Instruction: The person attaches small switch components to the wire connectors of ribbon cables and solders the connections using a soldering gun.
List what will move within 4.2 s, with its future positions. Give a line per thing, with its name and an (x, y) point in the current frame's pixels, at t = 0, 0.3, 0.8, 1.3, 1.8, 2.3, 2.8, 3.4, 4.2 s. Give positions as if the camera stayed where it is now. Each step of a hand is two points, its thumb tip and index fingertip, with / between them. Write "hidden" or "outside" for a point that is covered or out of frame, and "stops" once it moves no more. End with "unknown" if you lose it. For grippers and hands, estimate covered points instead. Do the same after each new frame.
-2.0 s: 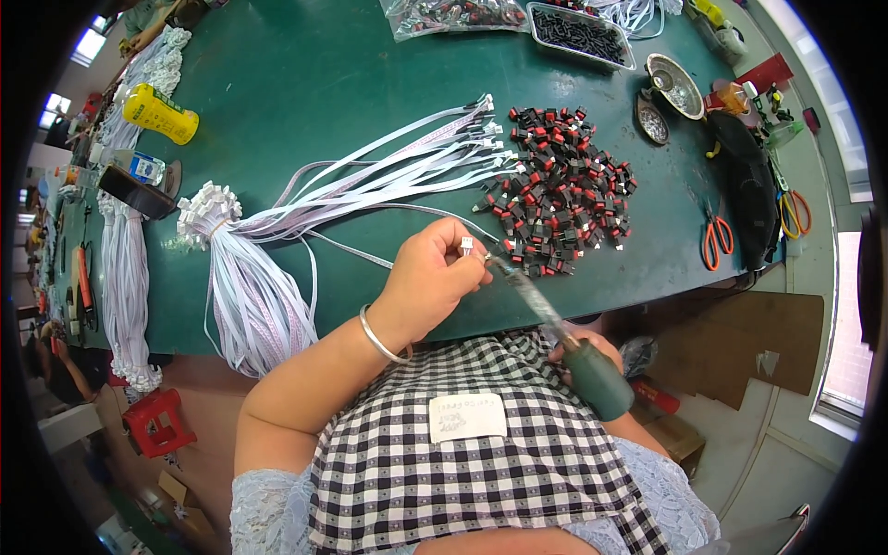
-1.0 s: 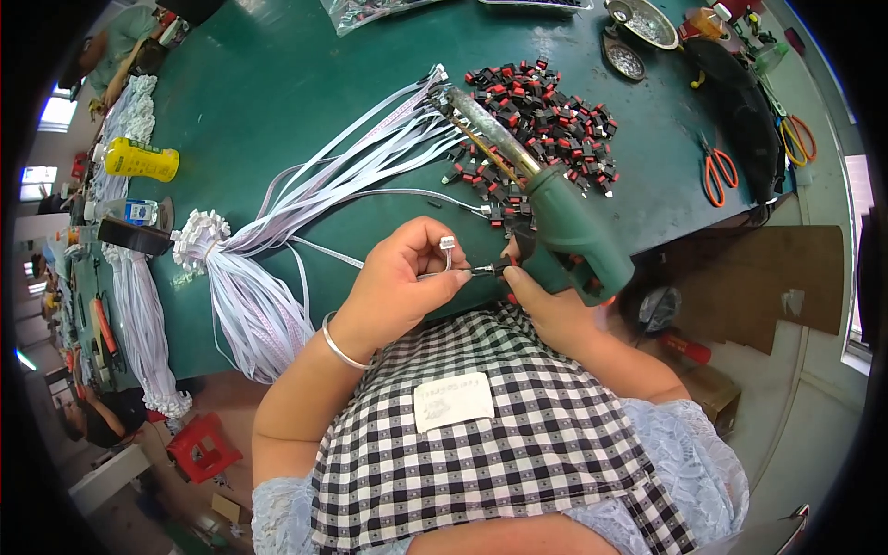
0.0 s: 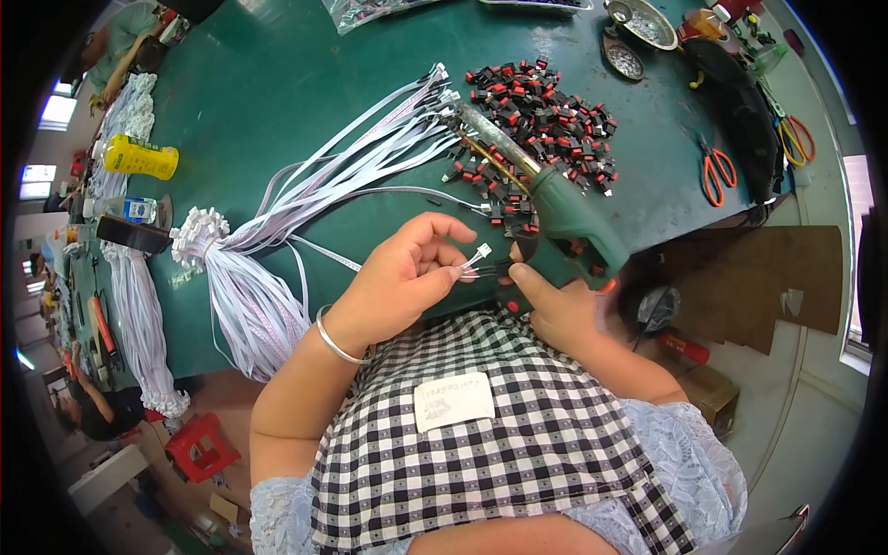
green soldering gun: (558, 205) (686, 214) (525, 233) (617, 163) (497, 166) (528, 167) (521, 173) (518, 168) (613, 270)
white ribbon cable: (340, 258) (325, 278) (300, 274) hidden hidden hidden hidden hidden hidden
white ribbon cable: (372, 190) (372, 190) (372, 190) (343, 194) (340, 218) (337, 231) stops
small black and red switch: (501, 268) (388, 396) hidden hidden hidden hidden hidden hidden hidden
small black and red switch: hidden hidden hidden (565, 225) (470, 236) (484, 243) (478, 248) (472, 242) (462, 219)
left hand: (455, 272)/(467, 237) (337, 374)/(369, 321) (401, 281)/(407, 253) (448, 202)/(449, 191) (452, 258)/(452, 248) (434, 269)/(439, 261) (439, 266)/(440, 256) (448, 259)/(442, 260) (448, 230)/(443, 233)
right hand: (517, 266)/(525, 239) (611, 229)/(622, 196) (569, 227)/(558, 203) (577, 236)/(580, 182) (478, 250)/(475, 201) (494, 235)/(499, 199) (488, 252)/(497, 207) (484, 237)/(491, 204) (569, 280)/(573, 241)

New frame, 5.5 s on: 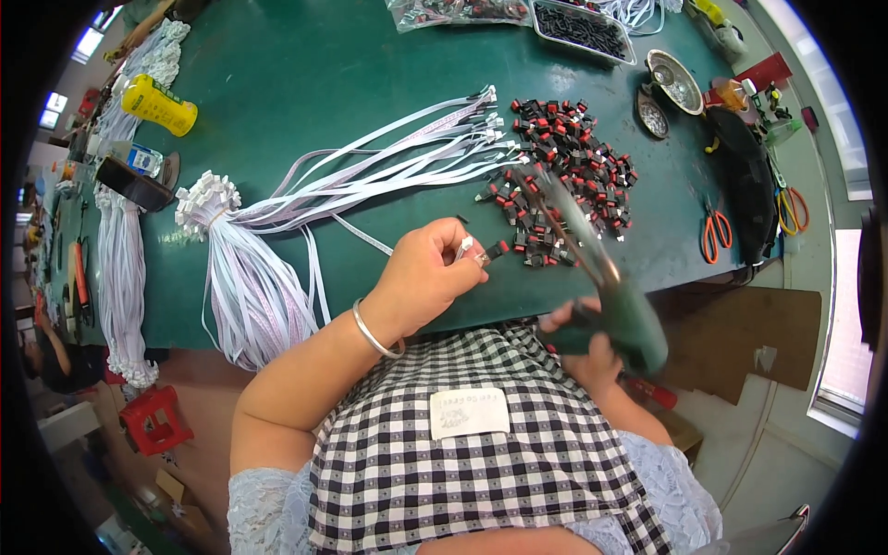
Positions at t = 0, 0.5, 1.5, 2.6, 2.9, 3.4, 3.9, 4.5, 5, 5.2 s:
green soldering gun: (624, 308) (560, 215) (564, 222) (541, 263) (607, 329) (587, 359) (586, 356) (611, 257) (576, 233) (569, 237)
white ribbon cable: (361, 234) (356, 239) (352, 248) (361, 255) (352, 249) (351, 247) (353, 244) (356, 247) stops
small black and red switch: (497, 250) (504, 278) (501, 280) (501, 288) (491, 255) (490, 243) (494, 243) (501, 266) (506, 293) (503, 297)
left hand: (477, 258)/(472, 259) (462, 291)/(455, 279) (476, 287)/(474, 277) (481, 293)/(474, 293) (471, 272)/(465, 269) (469, 262)/(464, 260) (470, 261)/(464, 259) (472, 282)/(467, 278) (464, 309)/(462, 293) (473, 309)/(468, 280)
right hand: (580, 331)/(568, 296) (510, 277)/(530, 235) (514, 280)/(520, 259) (502, 298)/(506, 267) (553, 333)/(563, 293) (562, 366)/(570, 352) (564, 352)/(566, 349) (564, 301)/(565, 268) (516, 292)/(522, 271) (511, 297)/(516, 277)

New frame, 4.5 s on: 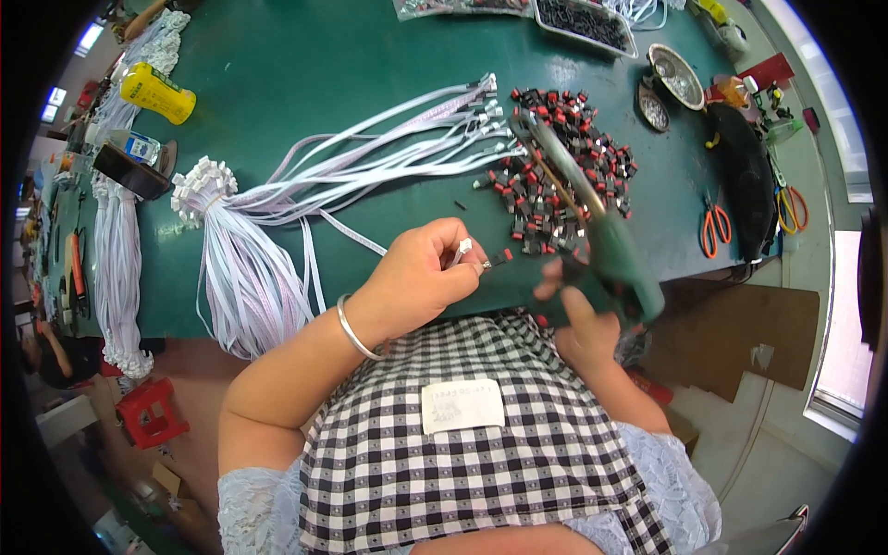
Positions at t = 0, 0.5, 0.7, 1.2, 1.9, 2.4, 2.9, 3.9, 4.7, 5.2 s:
green soldering gun: (612, 250) (578, 224) (570, 228) (695, 247) (620, 249) (682, 236) (604, 221) (561, 212) (550, 218) (545, 219)
white ribbon cable: (354, 234) (351, 239) (355, 240) (343, 219) hidden hidden hidden hidden hidden hidden
white ribbon cable: hidden hidden hidden hidden hidden (365, 182) (357, 243) (349, 246) (352, 251) (353, 254)
small black and red switch: (501, 257) (505, 284) (502, 288) (441, 323) hidden hidden hidden hidden hidden hidden
small black and red switch: hidden hidden hidden hidden hidden (624, 258) (541, 272) (505, 273) stops
left hand: (471, 272)/(466, 268) (463, 299)/(461, 282) (472, 299)/(468, 270) (412, 321)/(411, 274) (415, 253)/(417, 228) (481, 157)/(476, 147) (435, 287)/(439, 252) (469, 275)/(472, 270) (467, 288)/(467, 280) (475, 287)/(472, 282)
right hand: (564, 293)/(565, 260) (516, 282)/(522, 261) (510, 288)/(516, 267) (623, 261)/(624, 243) (613, 258)/(624, 236) (625, 269)/(643, 241) (548, 289)/(562, 237) (516, 282)/(525, 234) (513, 283)/(518, 253) (508, 282)/(514, 256)

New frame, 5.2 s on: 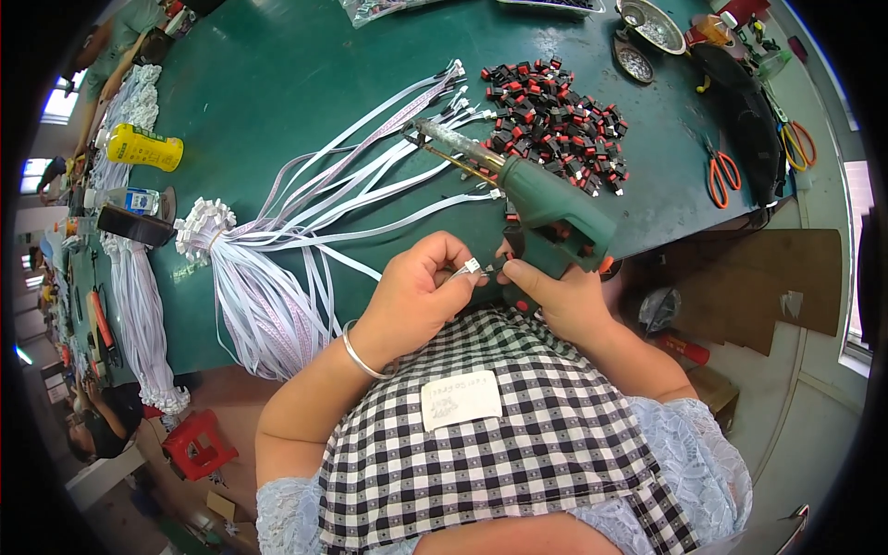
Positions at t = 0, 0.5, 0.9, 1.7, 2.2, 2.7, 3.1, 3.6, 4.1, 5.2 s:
green soldering gun: (534, 194) (532, 195) (530, 195) (602, 332) (598, 328) (610, 231) (538, 194) (536, 182) (533, 186) (543, 206)
white ribbon cable: (350, 262) (352, 262) (354, 261) (353, 262) (353, 264) (351, 261) (346, 261) (337, 254) (336, 251) (328, 247)
small black and red switch: (501, 262) (498, 260) (496, 260) (493, 229) (493, 227) (495, 239) (496, 253) (489, 251) (486, 249) (467, 257)
left hand: (475, 274)/(471, 270) (471, 275)/(468, 270) (474, 272)/(470, 265) (469, 248)/(466, 242) (469, 247)/(465, 241) (469, 253)/(465, 249) (470, 277)/(463, 260) (455, 273)/(447, 238) (444, 275)/(432, 258) (448, 270)/(441, 261)
right hand: (507, 265)/(510, 237) (505, 264)/(510, 230) (505, 266)/(508, 231) (575, 344)/(580, 323) (572, 343)/(573, 322) (564, 272)/(566, 233) (501, 263)/(503, 235) (499, 252)/(502, 240) (496, 253)/(499, 237) (494, 271)/(498, 232)

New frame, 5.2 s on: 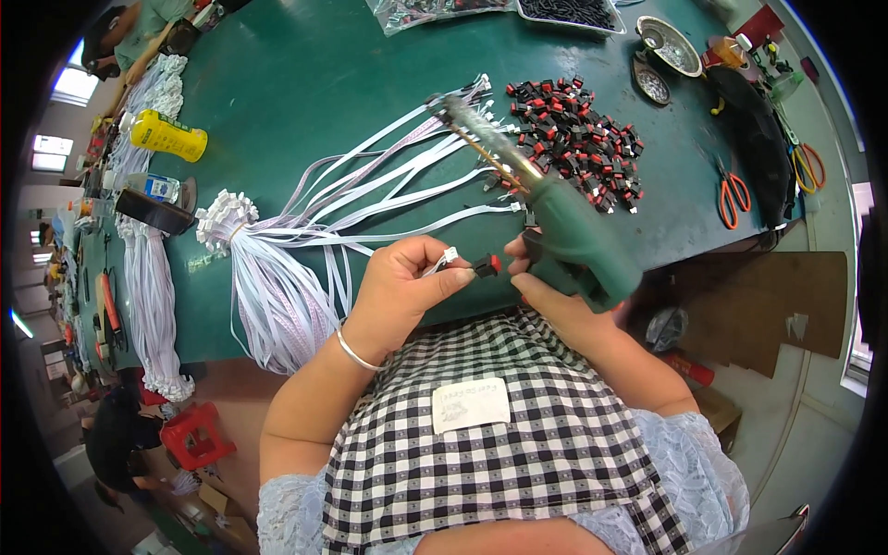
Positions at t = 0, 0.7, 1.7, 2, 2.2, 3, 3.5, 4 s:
green soldering gun: (562, 219) (561, 215) (544, 203) (541, 201) (540, 202) (616, 341) (607, 336) (628, 324)
small black and red switch: (487, 265) (505, 271) (503, 271) (501, 271) (501, 271) (499, 227) stops
left hand: (468, 276)/(461, 267) (475, 284)/(475, 274) (473, 288)/(469, 278) (481, 281)/(473, 277) (485, 278)/(475, 276) (479, 246)/(474, 242) stops
right hand: (512, 280)/(518, 243) (514, 274)/(517, 246) (510, 262)/(516, 244) (505, 261)/(513, 256) (505, 262)/(514, 254) (589, 349)/(593, 321) (574, 353)/(580, 322) (585, 328)/(587, 298)

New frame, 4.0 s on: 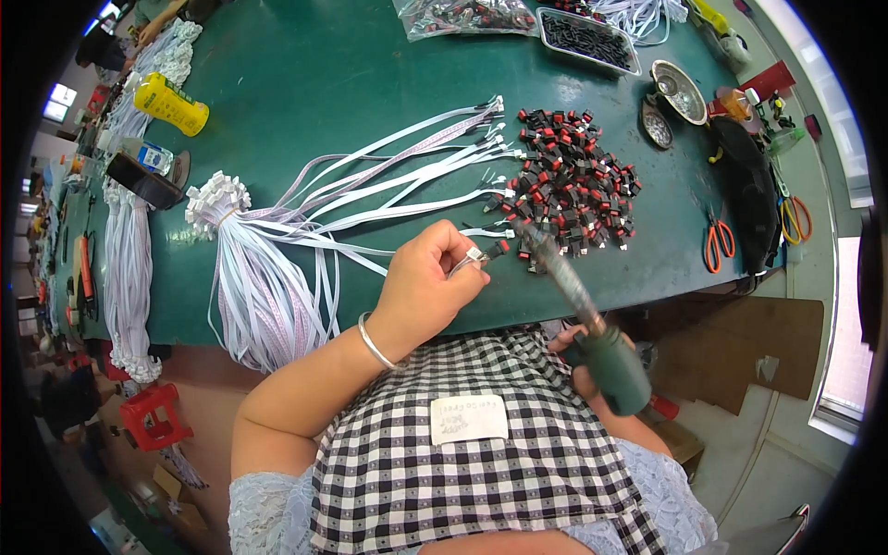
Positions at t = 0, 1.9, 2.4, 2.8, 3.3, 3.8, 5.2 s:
green soldering gun: (606, 354) (586, 366) (584, 367) (603, 264) (571, 237) (562, 260) (635, 302)
white ribbon cable: (361, 259) (359, 260) (358, 261) (361, 267) (356, 274) (354, 273) (330, 327)
small black and red switch: (498, 248) (496, 249) (494, 252) (504, 279) (511, 297) (503, 308) (395, 454)
left hand: (473, 265)/(466, 263) (477, 261)/(467, 263) (480, 262)/(470, 264) (484, 288)/(471, 282) (475, 312)/(470, 294) (474, 315)/(471, 299) (333, 424)/(351, 399)
right hand: (565, 354)/(569, 326) (558, 374)/(567, 352) (552, 374)/(562, 351) (554, 307)/(557, 266) (516, 305)/(535, 257) (507, 312)/(519, 283) (572, 335)/(582, 288)

